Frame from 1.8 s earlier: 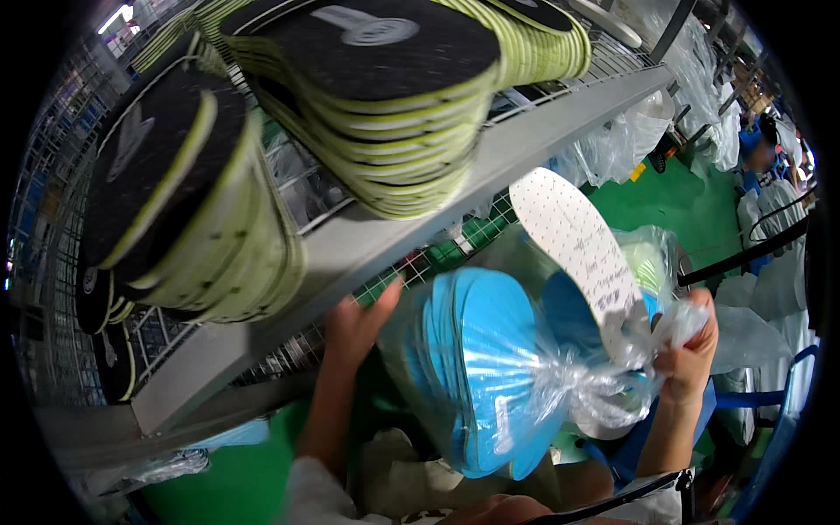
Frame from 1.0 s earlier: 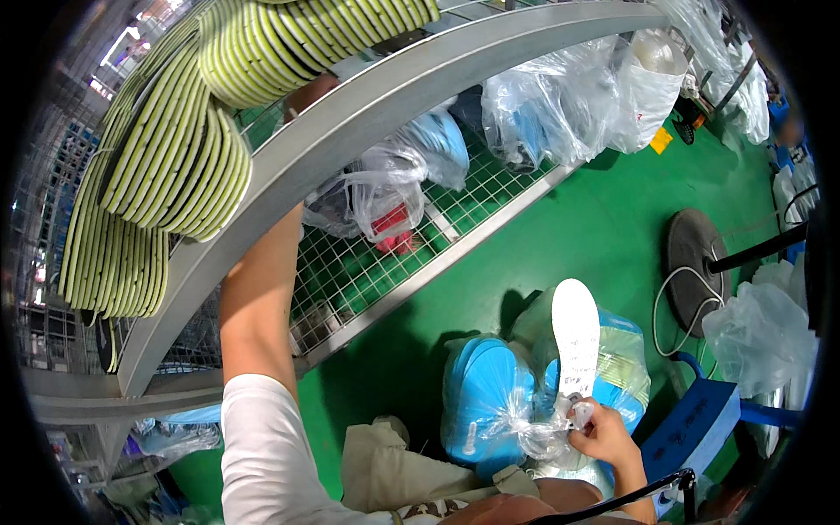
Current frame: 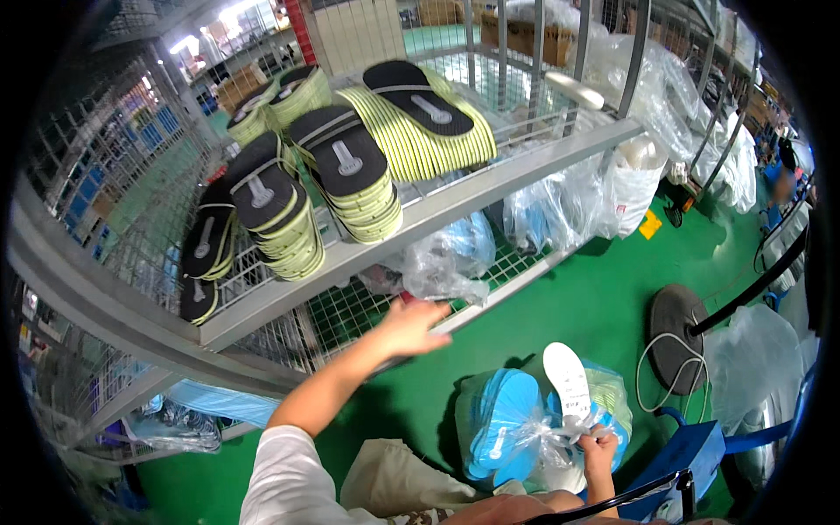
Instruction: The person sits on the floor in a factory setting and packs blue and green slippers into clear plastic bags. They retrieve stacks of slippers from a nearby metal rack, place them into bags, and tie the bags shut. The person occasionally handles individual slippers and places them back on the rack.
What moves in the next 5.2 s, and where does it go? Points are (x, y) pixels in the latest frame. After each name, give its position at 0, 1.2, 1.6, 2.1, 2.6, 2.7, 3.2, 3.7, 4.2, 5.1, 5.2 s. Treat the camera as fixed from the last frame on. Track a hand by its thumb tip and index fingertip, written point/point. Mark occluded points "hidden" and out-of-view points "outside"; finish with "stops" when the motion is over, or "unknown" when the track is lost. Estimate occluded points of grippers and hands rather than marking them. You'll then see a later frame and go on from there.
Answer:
tied clear bags of blue and green insoles: (541, 420) (646, 60) (589, 48) (588, 26) (592, 26) (570, 1) outside outside outside outside outside
left hand: (444, 342)/(442, 313) (600, 110)/(612, 135) (588, 104)/(570, 87) (638, 311)/(691, 272) (509, 97)/(562, 38) (472, 70)/(523, 11) (340, 34)/(345, 14) (463, 79)/(498, 28) (438, 75)/(465, 29) (455, 64)/(468, 31) (457, 62)/(470, 29)

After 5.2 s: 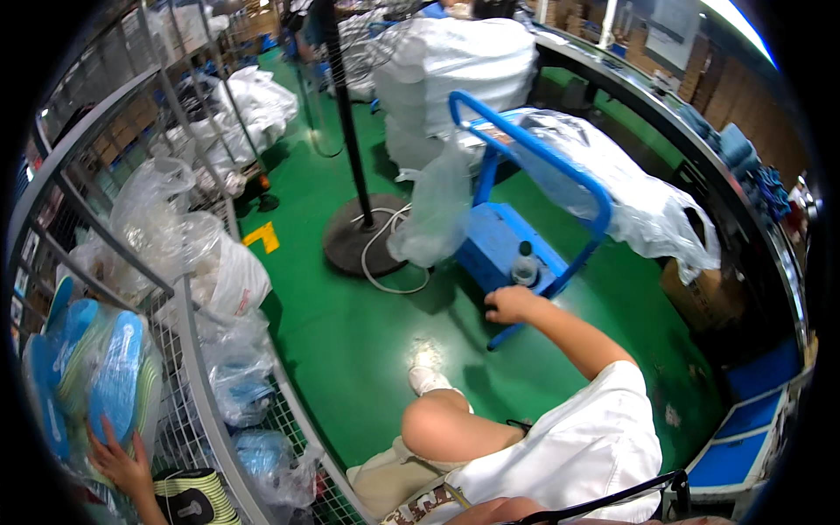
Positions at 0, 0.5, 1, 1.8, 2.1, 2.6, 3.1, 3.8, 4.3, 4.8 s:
left hand: (121, 435)/(97, 419) (123, 430)/(100, 414) (123, 447)/(99, 432) (300, 496)/(265, 476) outside (553, 517)/(533, 521) outside (185, 328)/(186, 330) (190, 347)/(189, 348) (258, 308)/(238, 289)
right hand: (492, 320)/(495, 309) (597, 224)/(607, 199) (606, 234)/(601, 230) (607, 250)/(596, 232) (601, 202)/(589, 162) (554, 208)/(532, 177) (576, 165)/(565, 146) (596, 324)/(569, 300) (552, 337)/(522, 298) (520, 328)/(487, 273)

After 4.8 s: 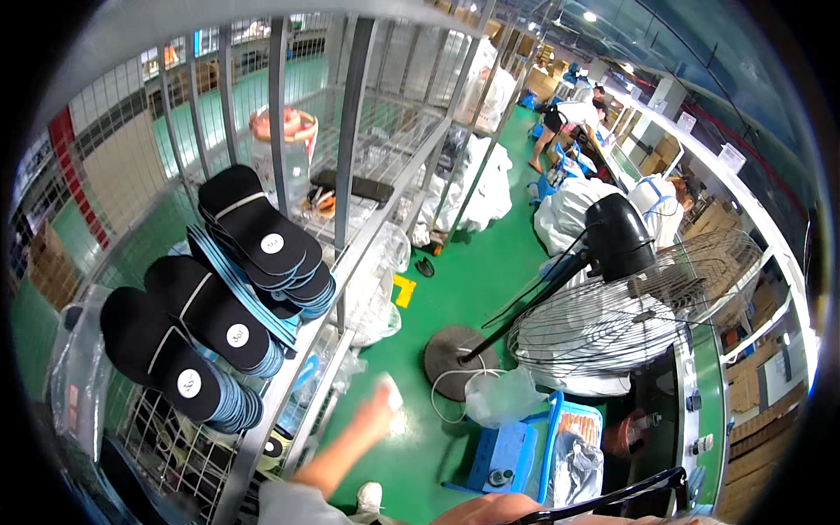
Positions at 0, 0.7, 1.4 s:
white oblong case: (390, 398) outside (506, 524)
left hand: (387, 410)/(383, 388) (423, 505)/(458, 496) (450, 499)/(496, 486)
right hand: (459, 513)/(472, 488) outside/(465, 511) outside/(544, 503)

